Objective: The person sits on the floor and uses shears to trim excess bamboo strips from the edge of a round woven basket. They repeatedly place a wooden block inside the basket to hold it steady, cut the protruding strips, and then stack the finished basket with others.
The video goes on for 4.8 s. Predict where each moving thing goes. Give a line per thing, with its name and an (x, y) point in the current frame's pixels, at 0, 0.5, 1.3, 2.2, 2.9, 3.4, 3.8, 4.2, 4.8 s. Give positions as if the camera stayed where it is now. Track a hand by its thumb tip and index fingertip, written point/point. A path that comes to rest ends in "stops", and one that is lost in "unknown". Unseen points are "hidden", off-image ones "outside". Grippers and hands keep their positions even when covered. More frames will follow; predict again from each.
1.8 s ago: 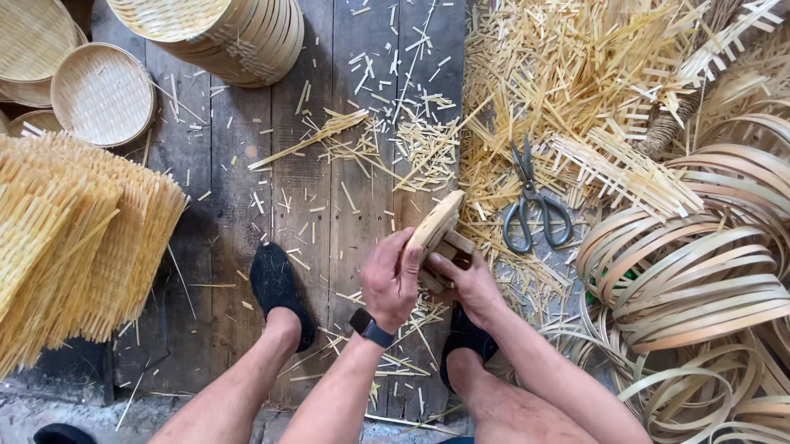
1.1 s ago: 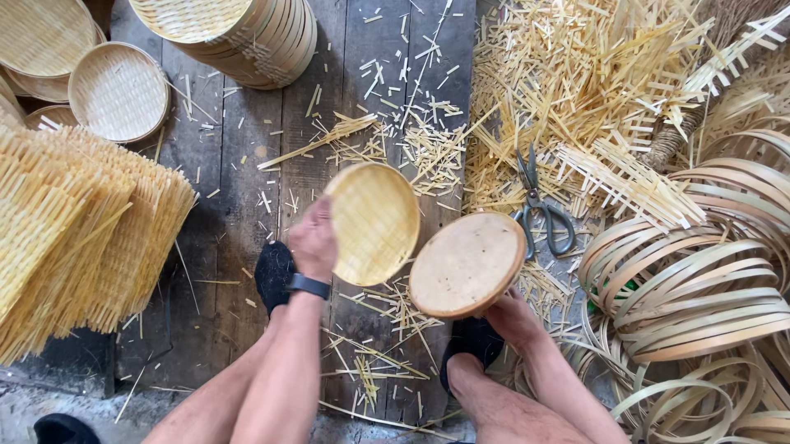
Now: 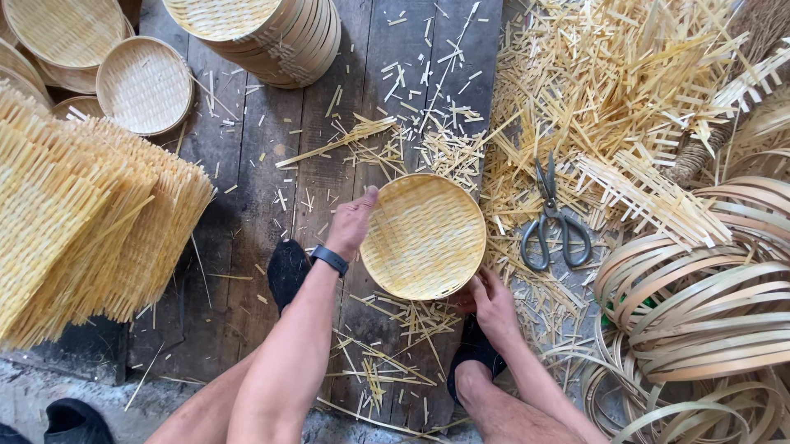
round woven bamboo basket: (422, 237) (445, 214) outside outside stops
round wooden block with handle frame: (459, 296) (424, 239) stops
woven bamboo mat: (43, 210) (43, 210) (43, 210) outside outside outside outside outside (9, 149)
left hand: (371, 189)/(384, 198) (408, 271)/(428, 254) (248, 33)/(253, 30) (21, 257)/(2, 236) (116, 285)/(52, 228) (109, 301)/(30, 248) (18, 280)/outside outside outside
right hand: (472, 279)/(468, 269) (483, 303)/(480, 295) (485, 299)/(481, 291) (482, 299)/(480, 292) (481, 294)/(480, 287) (478, 289)/(476, 283) (479, 288)/(477, 282) (480, 286)/(478, 280) (492, 280)/(488, 272)

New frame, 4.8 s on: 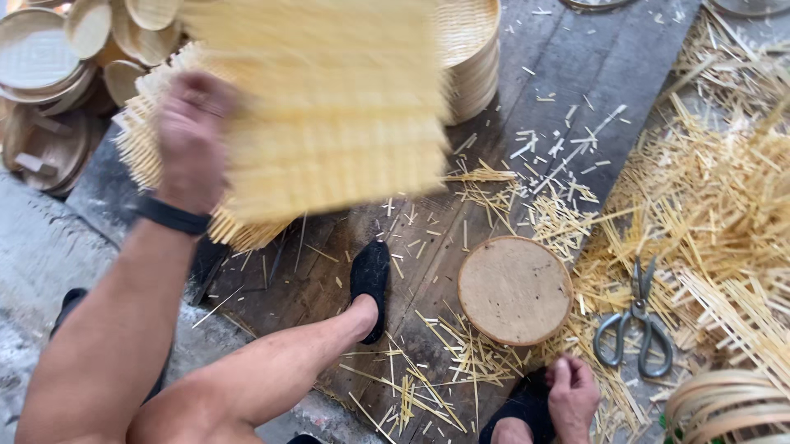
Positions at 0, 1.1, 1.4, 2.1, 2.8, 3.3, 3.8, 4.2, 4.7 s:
woven bamboo mat: (323, 105) (524, 278) (518, 274) (548, 296) stops
thin bamboo hoop: hidden hidden outside outside (643, 437) (589, 327) (562, 318) (553, 332) (545, 295)
left hand: (228, 89)/(220, 89) (484, 267)/(467, 245) (483, 266)/(453, 234) (773, 399)/outside (588, 242)/(575, 311) (517, 225)/(532, 250) (504, 230)/(484, 257) (513, 253)/(493, 273) (491, 260)/(488, 246)
right hand: (560, 360)/(556, 352) (649, 339)/(672, 331) outside outside (619, 324)/(608, 304) (755, 322)/(689, 309) (684, 306)/(659, 341) (668, 302)/(678, 349) (609, 313)/(614, 304)

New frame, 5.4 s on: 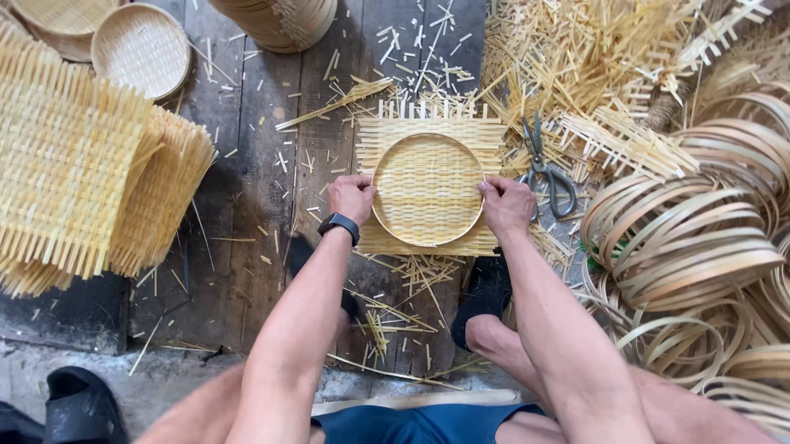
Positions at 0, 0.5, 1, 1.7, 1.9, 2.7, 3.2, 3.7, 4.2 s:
woven bamboo mat: (427, 185) (427, 185) (427, 185) (438, 147) (440, 147) (441, 153) (447, 168) (451, 173) (457, 188)
thin bamboo hoop: (427, 189) (432, 190) (430, 183) (439, 175) (442, 178) (439, 175) (437, 184) (425, 179) (430, 192)
grey metal shears: (538, 165) (538, 165) (538, 165) (538, 165) (538, 165) (538, 165) (538, 165) (538, 165) (554, 161)
left hand: (372, 184)/(370, 176) (374, 186)/(371, 178) (375, 184)/(369, 175) (430, 125)/(429, 122) (432, 126)/(431, 123) (434, 121)/(424, 139) (422, 124)/(418, 138) (419, 139)/(405, 137) (411, 242)/(418, 213)
right hand: (481, 183)/(488, 176) (485, 182)/(493, 176) (475, 181)/(489, 162) (414, 240)/(411, 186) (410, 223)/(409, 178) (464, 122)/(454, 134) (468, 137)/(462, 145) (506, 129)/(510, 135) (542, 212)/(554, 207)

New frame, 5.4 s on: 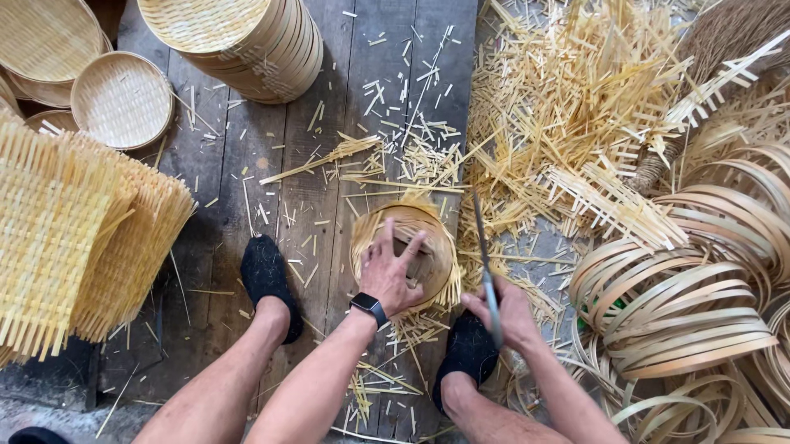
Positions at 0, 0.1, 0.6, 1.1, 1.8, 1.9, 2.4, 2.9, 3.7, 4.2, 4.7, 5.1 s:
round wooden block with handle frame: (410, 255) (411, 254) (417, 256) (419, 262) (406, 263) (405, 265) (406, 252) (416, 258) (419, 263) (422, 269) stops
woven bamboo mat: (405, 255) (406, 254) (413, 256) (415, 262) (406, 263) (405, 265) (404, 252) (414, 258) (417, 263) (420, 269) (427, 264) (424, 264)
thin bamboo hoop: (405, 257) (406, 255) (413, 258) (415, 262) (406, 263) (405, 265) (404, 252) (414, 258) (417, 263) (420, 269) (427, 264) (424, 264)
grey metal shears: (486, 274) (489, 269) (485, 260) (481, 244) (481, 274) (460, 268) (497, 289) (488, 271) (493, 250) (481, 241) (476, 235) (478, 247)
woven bamboo offcut strip: hidden hidden hidden (462, 238) (420, 228) (412, 226) (397, 216) (410, 222) (440, 226) (473, 232) (496, 223) (507, 209)
left hand: (418, 289)/(422, 229) (425, 280)/(410, 222) (426, 281)/(419, 225) (424, 281)/(434, 233) (413, 294)/(417, 249) (411, 293)/(417, 250) (429, 268)/(377, 226) (434, 282)/(392, 230) (426, 294)/(413, 228) (409, 304)/(436, 242) (443, 292)/(436, 233) (419, 302)/(448, 248)
right hand: (464, 298)/(483, 297) (480, 289)/(504, 293) (498, 273)/(511, 271) (491, 261)/(513, 258) (459, 277)/(471, 283) (446, 279)/(465, 287) (490, 309)/(520, 296) (490, 284)/(514, 283) (514, 260)/(524, 261) (492, 260)/(516, 250) (494, 258)/(520, 261) (504, 252)/(521, 246)

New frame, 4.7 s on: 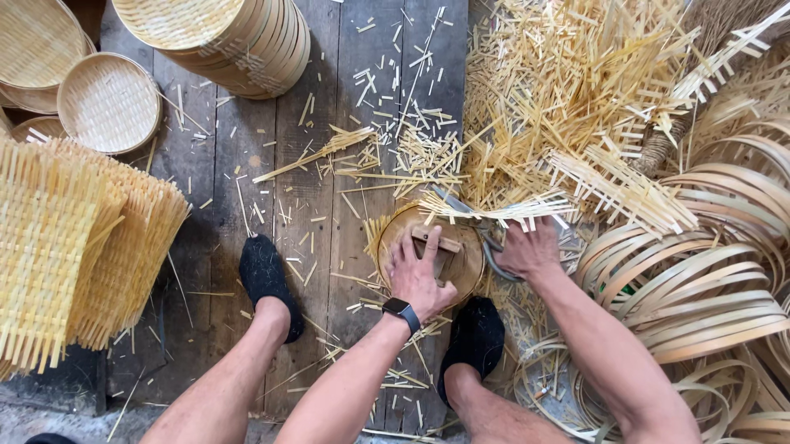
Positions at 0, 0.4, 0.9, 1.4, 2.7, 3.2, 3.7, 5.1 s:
round wooden block with handle frame: (430, 254) (427, 254) (419, 259) (413, 257) (415, 272) (416, 275) (409, 275) (411, 265)
woven bamboo mat: (428, 254) (425, 254) (418, 259) (413, 257) (414, 271) (418, 273) (409, 275) (410, 264)
thin bamboo hoop: (428, 254) (425, 254) (418, 259) (413, 257) (414, 271) (418, 273) (409, 275) (410, 264)
grey metal shears: (479, 222) (481, 234) (475, 224) (484, 231) (533, 207) stops
woven bamboo offcut strip: (500, 208) (510, 193) (494, 203) (498, 203) (505, 209) stops
left hand: (446, 282)/(436, 222) (422, 293)/(449, 237) (415, 295)/(450, 241) (425, 290)/(440, 247) (427, 225)/(415, 214) (437, 224)/(426, 221) (369, 251)/(364, 247) (382, 291)/(387, 287)
right hand: (499, 245)/(525, 246) (508, 238)/(526, 231) (505, 232)/(511, 230) (508, 235)/(520, 237) (496, 253)/(502, 244) (461, 264)/(468, 267) (455, 286)/(456, 286) (448, 287)/(451, 291)

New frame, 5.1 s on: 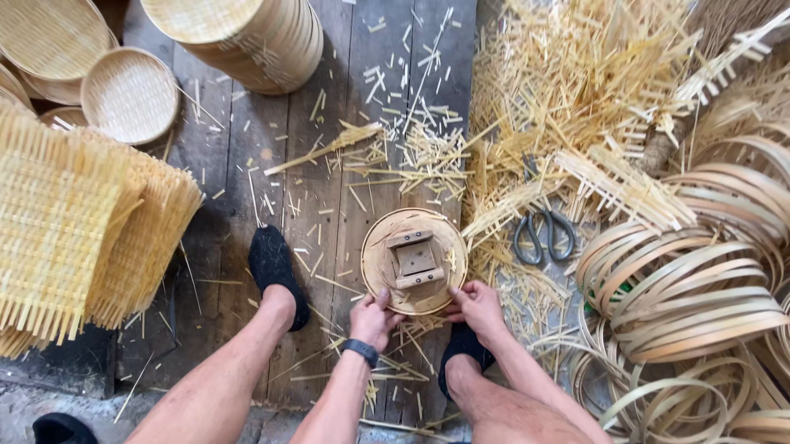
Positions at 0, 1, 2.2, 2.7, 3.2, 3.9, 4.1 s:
round wooden block with handle frame: (413, 260) (437, 250) (452, 241) (433, 243) (413, 244) stops
woven bamboo mat: (413, 260) (423, 227) (387, 232) (408, 227) (411, 197) outside outside
thin bamboo hoop: (413, 260) (423, 227) (387, 232) (408, 227) (411, 197) outside outside
left hand: (385, 285)/(390, 281) (397, 231)/(397, 215) (332, 191)/(338, 195) (361, 184)/(361, 185) (418, 260)/(428, 237) (193, 43)/(209, 28) (197, 46)/(212, 41)
right hand: (450, 283)/(452, 288) (438, 267)/(445, 239) (448, 263)/(444, 250) (472, 274)/(470, 268) (451, 318)/(451, 307) stops

